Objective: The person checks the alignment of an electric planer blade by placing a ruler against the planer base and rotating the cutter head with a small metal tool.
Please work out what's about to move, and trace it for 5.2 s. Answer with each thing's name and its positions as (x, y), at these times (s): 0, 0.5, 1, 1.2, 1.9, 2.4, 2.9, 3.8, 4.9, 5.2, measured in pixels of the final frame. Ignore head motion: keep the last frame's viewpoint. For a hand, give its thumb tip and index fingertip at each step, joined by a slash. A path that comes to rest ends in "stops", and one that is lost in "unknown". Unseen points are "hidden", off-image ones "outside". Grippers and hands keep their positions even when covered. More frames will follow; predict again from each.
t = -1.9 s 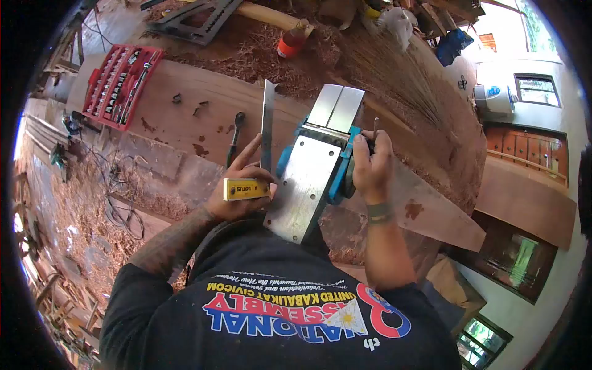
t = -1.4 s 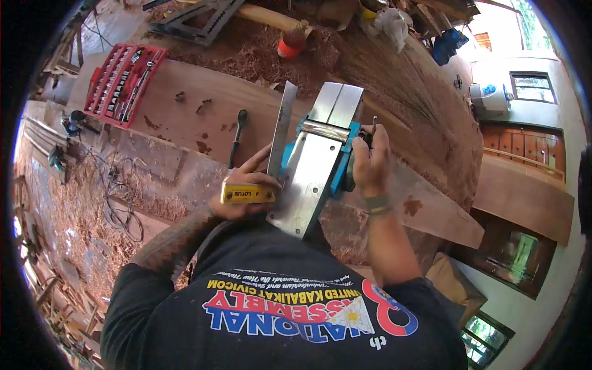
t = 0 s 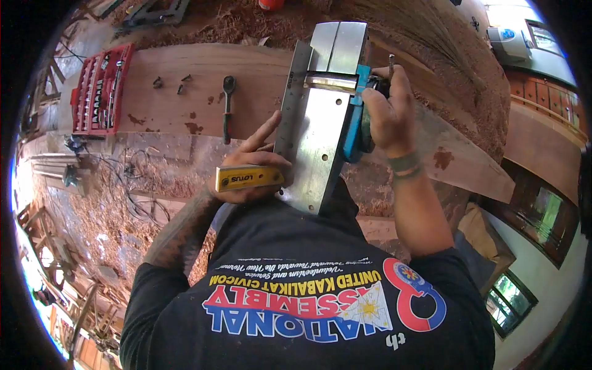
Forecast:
blue electric planer: (324, 117) (324, 112) (324, 110) (323, 109) (324, 110) (324, 110) (324, 109) (324, 109) (320, 111) (309, 113)
steel try square with yellow handle: (288, 128) (288, 130) (288, 129) (288, 129) (289, 129) (289, 129) (289, 129) (289, 127) (251, 104) (246, 104)
small metal driver with black handle: (389, 73) (392, 76) (393, 74) (392, 74) (393, 73) (392, 72) (393, 71) (392, 71) (418, 67) (312, 25)
left hand: (276, 190)/(286, 166) (276, 187)/(286, 168) (278, 188)/(284, 171) (278, 186)/(285, 171) (278, 185)/(286, 170) (278, 182)/(289, 164) (278, 184)/(290, 163) (278, 180)/(290, 161) (286, 155)/(284, 139) (288, 150)/(282, 135)
right hand: (368, 92)/(377, 79) (368, 91)/(375, 77) (368, 91)/(375, 75) (367, 90)/(375, 75) (368, 90)/(375, 76) (369, 83)/(374, 76) (368, 81)/(375, 76) (367, 79)/(375, 76) (407, 59)/(398, 54) (293, 16)/(303, 27)

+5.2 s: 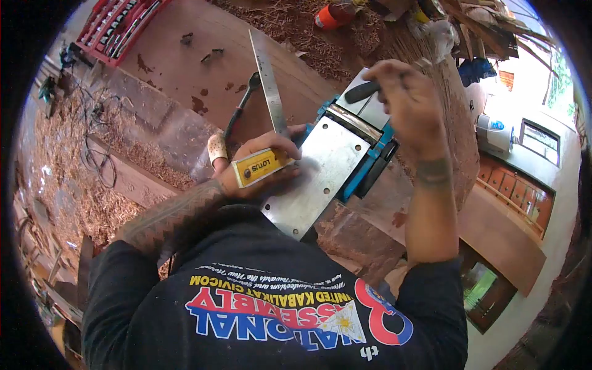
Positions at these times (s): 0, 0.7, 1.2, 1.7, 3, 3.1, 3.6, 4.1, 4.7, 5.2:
steel try square with yellow handle: (277, 113) (278, 122) (279, 123) (279, 122) (297, 134) (301, 135) (305, 145) (303, 148) stops
small metal driver with black handle: (381, 82) (345, 70) (334, 77) (343, 72) (404, 144) stops
left hand: (297, 175)/(297, 160) (298, 180)/(292, 169) (299, 182)/(293, 171) (297, 184)/(293, 170) (275, 193)/(294, 170) (280, 192)/(297, 169) (277, 202)/(293, 181) (270, 201)/(289, 184) (269, 197)/(286, 186) (269, 196)/(286, 185)
right hand: (374, 67)/(369, 76) (325, 59)/(336, 70) (317, 68)/(329, 77) (329, 55)/(336, 68) (383, 148)/(391, 133) stops

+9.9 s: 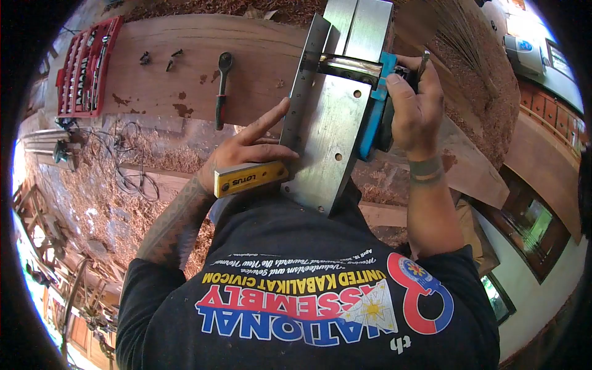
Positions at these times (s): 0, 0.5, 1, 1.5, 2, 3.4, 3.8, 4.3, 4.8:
blue electric planer: (338, 103) (337, 102) (340, 100) (328, 104) (324, 107) (320, 110) (326, 108) (335, 101) (334, 101)
steel try square with yellow handle: (295, 115) (293, 115) (284, 127) (278, 131) (278, 135) (277, 135) (280, 131) (285, 125) (291, 127)
small metal driver with black handle: (420, 70) (420, 70) (456, 68) (282, 21) (260, 17) (259, 16) (435, 46) (426, 68) (430, 76)
left hand: (274, 170)/(291, 155) (277, 172)/(293, 154) (284, 181)/(291, 168) (286, 192)/(287, 168) (284, 195)/(287, 169) (287, 195)/(287, 170) (290, 192)/(288, 169) (287, 190)/(289, 172) (285, 189)/(288, 178)
right hand: (392, 76)/(397, 64) (393, 75)/(397, 62) (436, 53)/(423, 46) (265, 29)/(278, 28) (232, 26)/(266, 24) (232, 23)/(259, 21) (422, 23)/(418, 33) (397, 73)/(400, 57) (399, 74)/(402, 56)

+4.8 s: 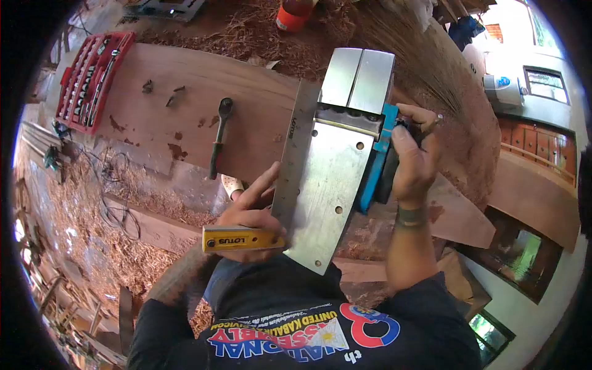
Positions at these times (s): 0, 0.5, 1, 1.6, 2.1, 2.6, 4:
left hand: (280, 246)/(284, 235) (280, 245)/(286, 224) (285, 240)/(289, 223) (286, 232)/(291, 220) (289, 236)/(292, 221) (286, 227)/(292, 221) (284, 229)/(288, 218)

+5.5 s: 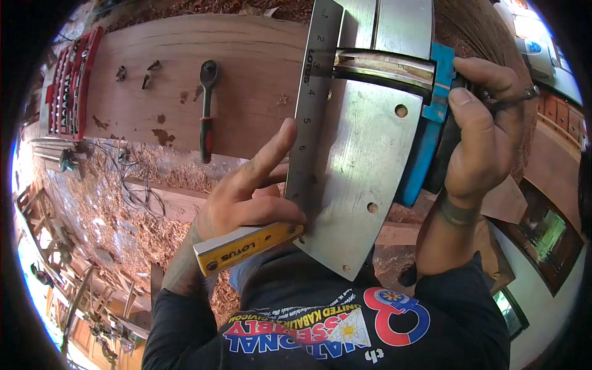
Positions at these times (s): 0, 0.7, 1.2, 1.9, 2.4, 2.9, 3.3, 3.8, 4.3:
right hand: (463, 87)/(462, 65) (458, 99)/(455, 61) (459, 94)/(456, 58) (458, 93)/(456, 59) (458, 92)/(455, 59) (468, 91)/(467, 62) (467, 90)/(467, 61) unknown

